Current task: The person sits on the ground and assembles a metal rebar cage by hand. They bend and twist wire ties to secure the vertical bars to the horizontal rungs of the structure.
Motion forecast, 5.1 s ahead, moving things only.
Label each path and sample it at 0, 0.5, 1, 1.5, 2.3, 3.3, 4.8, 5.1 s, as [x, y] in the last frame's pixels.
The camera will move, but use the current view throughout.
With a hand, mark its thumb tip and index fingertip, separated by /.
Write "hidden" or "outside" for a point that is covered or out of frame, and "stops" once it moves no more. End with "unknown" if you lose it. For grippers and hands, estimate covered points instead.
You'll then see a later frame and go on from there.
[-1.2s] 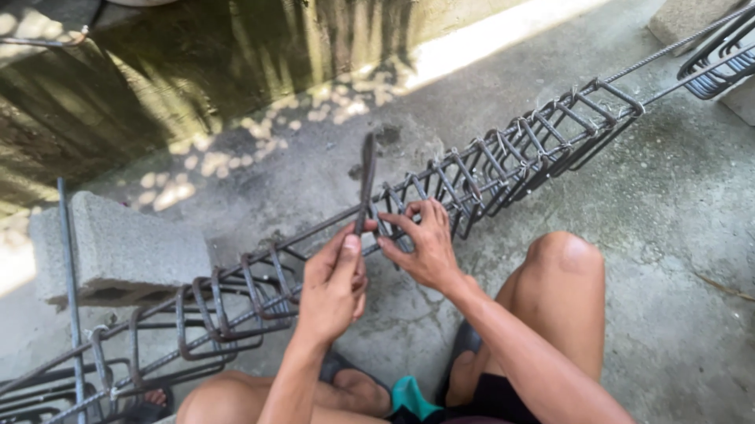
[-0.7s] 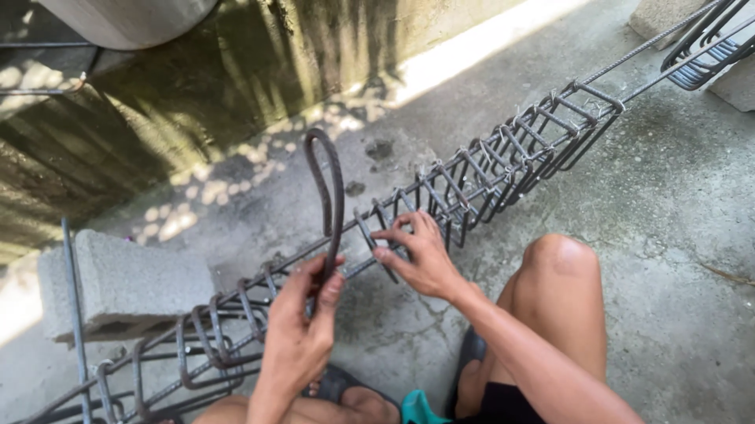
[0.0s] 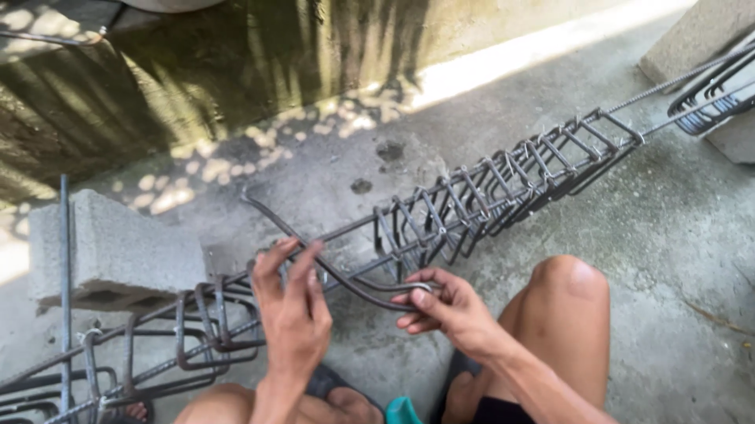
bent steel rebar tying hook: [327, 266] [295, 263] [258, 246] [276, 242] [346, 234] [389, 259] [369, 246] [369, 245]
short thin wire tie: hidden hidden hidden hidden [404, 301] hidden [370, 285] [369, 286]
left hand: [313, 280]/[319, 246] [318, 287]/[311, 266] [275, 278]/[275, 262] [292, 279]/[291, 267] [350, 285]/[354, 302] [367, 305]/[372, 303] stops
right hand: [419, 296]/[409, 281] [363, 326]/[359, 304] [438, 334]/[438, 318] [408, 329]/[411, 308] [413, 312]/[408, 306] [381, 299]/[375, 296] [379, 285]/[380, 307] [373, 279]/[376, 309]

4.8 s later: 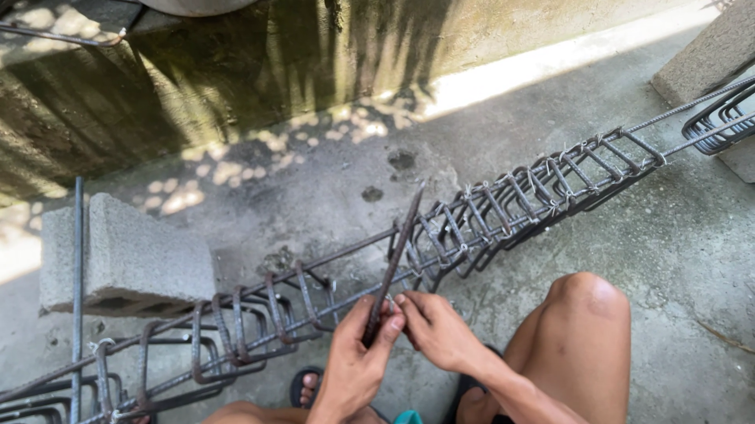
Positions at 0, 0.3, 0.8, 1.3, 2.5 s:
bent steel rebar tying hook: [394, 264] [396, 264] [368, 259] [413, 281] [398, 271]
left hand: [399, 324]/[398, 318] [396, 323]/[398, 320] [371, 309]/[376, 297] [394, 325]/[395, 308] [392, 328]/[391, 324]
right hand: [401, 304]/[401, 326] [394, 297]/[395, 328] [390, 287]/[372, 294] [399, 296]/[396, 319] [396, 307]/[390, 295]

